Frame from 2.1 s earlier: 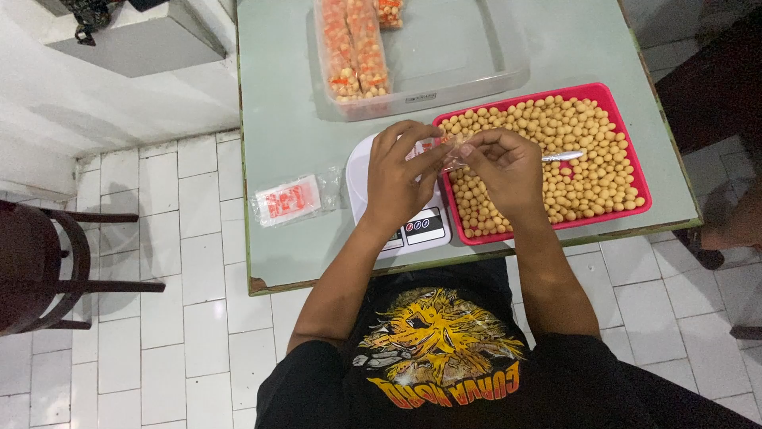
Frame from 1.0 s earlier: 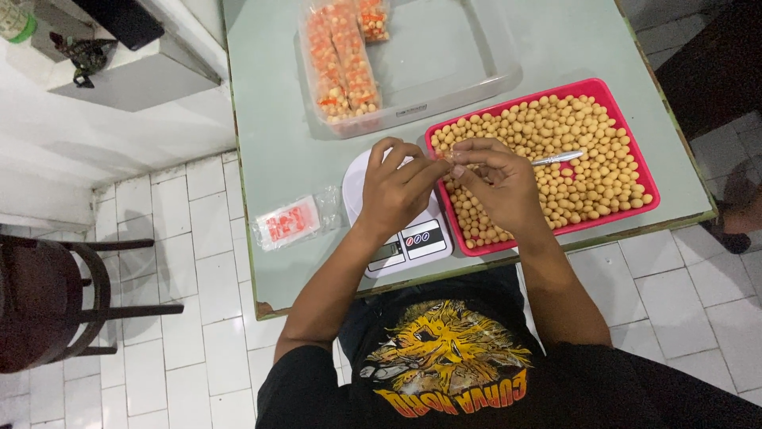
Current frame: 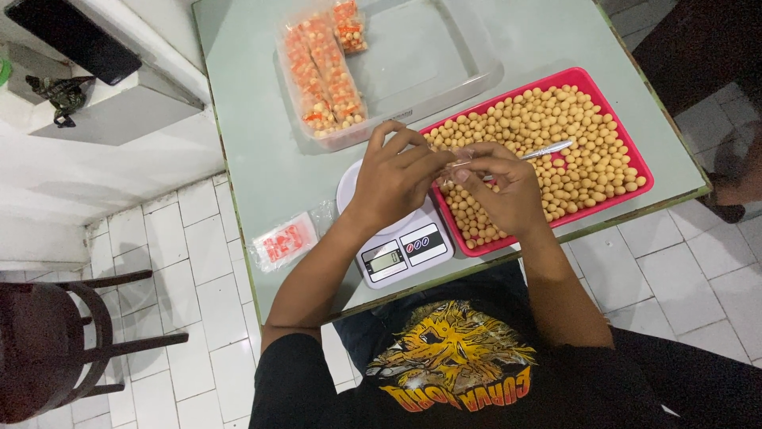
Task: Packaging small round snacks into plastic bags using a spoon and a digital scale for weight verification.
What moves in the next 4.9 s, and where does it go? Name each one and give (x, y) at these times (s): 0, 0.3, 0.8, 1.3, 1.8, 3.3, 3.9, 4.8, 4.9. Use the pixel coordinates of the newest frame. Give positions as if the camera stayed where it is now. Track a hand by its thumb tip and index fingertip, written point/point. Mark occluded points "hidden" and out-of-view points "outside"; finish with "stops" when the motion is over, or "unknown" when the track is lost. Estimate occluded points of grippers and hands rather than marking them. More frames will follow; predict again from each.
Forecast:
small clear plastic bag with red print: (452, 169) (445, 171) (445, 172) (449, 173) (451, 165) (443, 194) (448, 196) (443, 176) (444, 174)
left hand: (446, 162)/(452, 156) (450, 173)/(453, 153) (421, 167)/(427, 166) (440, 159)/(433, 168) (418, 194)/(425, 158) (437, 213)/(451, 154) (436, 210)/(448, 183) (444, 178)/(433, 177) (441, 178)/(431, 178)
right hand: (456, 173)/(454, 167) (464, 162)/(459, 161) (483, 161)/(444, 171) (471, 177)/(459, 168) (462, 183)/(467, 162) (445, 200)/(444, 180) (447, 204)/(445, 189) (551, 155)/(555, 141) (543, 158)/(554, 144)

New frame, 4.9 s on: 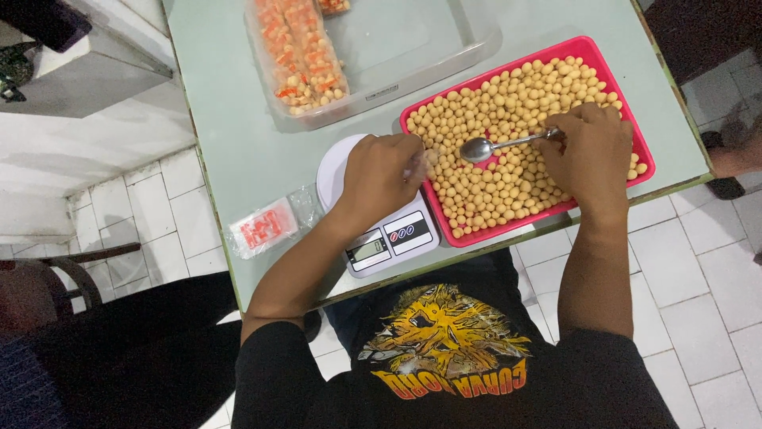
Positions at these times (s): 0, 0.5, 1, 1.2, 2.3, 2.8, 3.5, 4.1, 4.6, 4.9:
small clear plastic bag with red print: (424, 162) (419, 158) (420, 160) (420, 161) (442, 157) (438, 152) (432, 153) (446, 153) (441, 151) (436, 152)
metal spoon: (514, 141) (534, 129) (563, 102) (535, 118) (518, 131) (561, 109) (522, 125) (528, 125) (544, 121) (565, 126)
left hand: (421, 166)/(410, 166) (415, 161)/(405, 164) (424, 158)/(410, 167) (422, 160)/(410, 167) (445, 173)/(436, 164) (441, 166)/(433, 154) (438, 170)/(430, 155) (452, 173)/(439, 159) (449, 168)/(437, 155) (446, 168)/(435, 157)
right hand: (535, 142)/(548, 126) (563, 125)/(564, 126) (596, 90)/(572, 108) (560, 104)/(542, 118) (548, 107)/(538, 123) (600, 95)/(584, 94) (548, 107)/(537, 110) (558, 101)/(545, 114) (587, 115)/(576, 113) (601, 110)/(587, 115)

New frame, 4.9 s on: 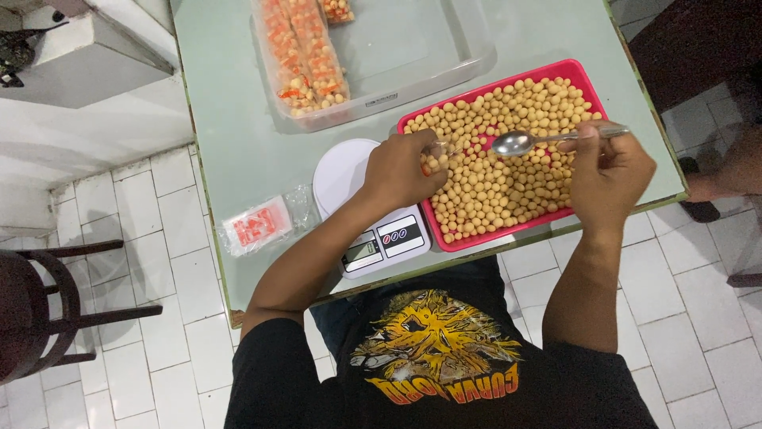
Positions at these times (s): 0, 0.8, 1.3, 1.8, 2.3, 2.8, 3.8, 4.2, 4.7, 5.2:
small clear plastic bag with red print: (435, 158) (439, 161) (446, 158) (425, 148) (417, 153) (418, 157) (444, 178) (449, 182) (448, 186) (424, 176)
metal spoon: (557, 138) (534, 143) (514, 138) (531, 146) (502, 156) (480, 160) stops
left hand: (443, 174)/(433, 163) (443, 174)/(434, 162) (454, 177)/(444, 157) (457, 163)/(439, 144) (449, 157)/(432, 146) (443, 161)/(442, 147) (452, 152)/(456, 147) (452, 160)/(458, 147) (454, 161)/(461, 158) (424, 151)/(432, 143)
right hand: (590, 125)/(577, 130) (567, 125)/(554, 133) (540, 127)/(528, 134) (561, 133)/(543, 149) (478, 154)/(494, 131) (448, 121)/(442, 134) (457, 158)/(463, 157) (455, 167)/(457, 161) (456, 166)/(467, 162) (453, 159)/(459, 152)

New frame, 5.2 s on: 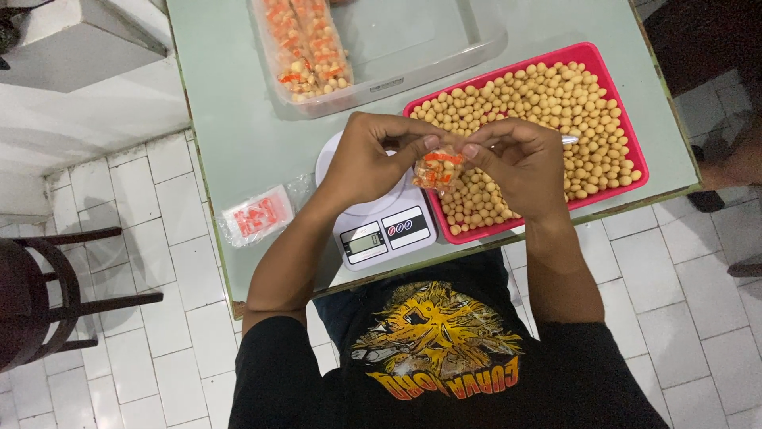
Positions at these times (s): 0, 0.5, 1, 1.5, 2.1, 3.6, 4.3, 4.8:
small clear plastic bag with red print: (437, 167) (379, 163) (341, 173) (346, 172) (342, 170) (342, 170) (343, 173) (374, 172)
left hand: (437, 140)/(446, 131) (373, 136)/(378, 133) (324, 153)/(329, 145) (324, 158)/(327, 147) (301, 129)/(284, 108) (252, 134)/(233, 120) (254, 143)/(238, 129) (395, 189)/(368, 124)
right hand: (466, 147)/(472, 140) (399, 135)/(394, 131) (358, 143)/(351, 141) (355, 145)/(351, 143) (349, 116)/(343, 92) (336, 132)/(327, 116) (330, 147)/(320, 146) (384, 151)/(372, 151)

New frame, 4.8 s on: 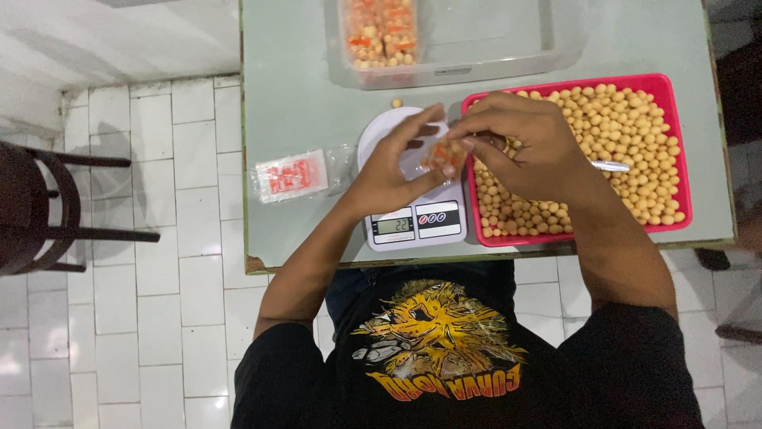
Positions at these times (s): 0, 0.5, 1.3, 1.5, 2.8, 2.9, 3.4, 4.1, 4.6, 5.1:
small clear plastic bag with red print: (444, 155) (505, 157) (501, 183) (507, 176) (405, 159) (400, 158) (402, 152) stops
left hand: (453, 177)/(441, 106) (509, 172)/(514, 151) (519, 175)/(530, 160) (523, 173)/(532, 154) (388, 135)/(387, 121) (384, 135)/(382, 119) (375, 135)/(379, 130) (384, 120)/(372, 102) (357, 101)/(340, 77) (356, 101)/(344, 81)
right hand: (461, 135)/(449, 132) (523, 172)/(529, 151) (532, 167)/(510, 185) (533, 168)/(512, 181) (423, 134)/(423, 132) (422, 133)/(421, 130) (419, 131)/(413, 129) (412, 119)/(407, 86) (427, 87)/(423, 57) (427, 89)/(422, 61)

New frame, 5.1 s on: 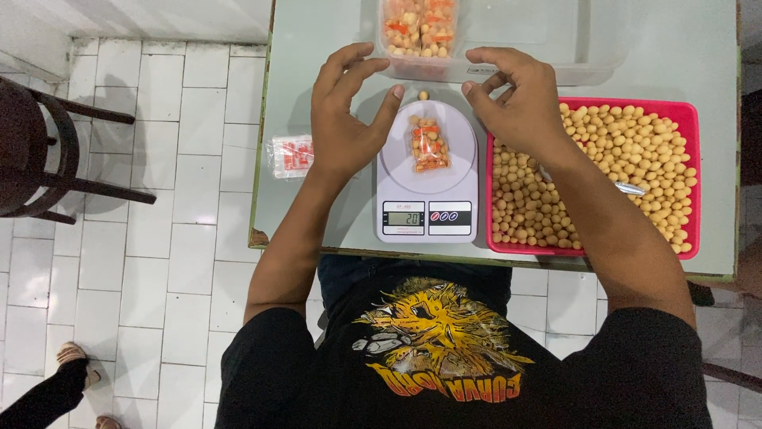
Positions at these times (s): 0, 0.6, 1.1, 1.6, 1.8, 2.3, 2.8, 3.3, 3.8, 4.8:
small clear plastic bag with red print: (427, 141) (427, 141) (427, 141) (427, 141) (427, 141) (427, 141) (426, 143) (409, 144) (370, 152) (383, 162)
single round snack ball: (424, 95) (424, 95) (424, 95) (424, 95) (424, 95) (424, 95) (424, 95) (424, 95) (424, 95) (488, 98)
left hand: (398, 87)/(389, 64) (397, 89)/(388, 68) (393, 87)/(382, 65) (393, 91)/(382, 71) (390, 91)/(378, 73) (389, 94)/(378, 76) (386, 100)/(377, 82) (435, 172)/(388, 92) (401, 157)/(379, 125) (414, 170)/(394, 120)
right hand: (467, 85)/(467, 56) (458, 89)/(457, 60) (444, 90)/(439, 68) (425, 98)/(421, 79) (426, 96)/(422, 78) (423, 101)/(417, 84) (423, 103)/(416, 92) (424, 120)/(408, 120) (419, 53)/(430, 44) (486, 96)/(499, 85)

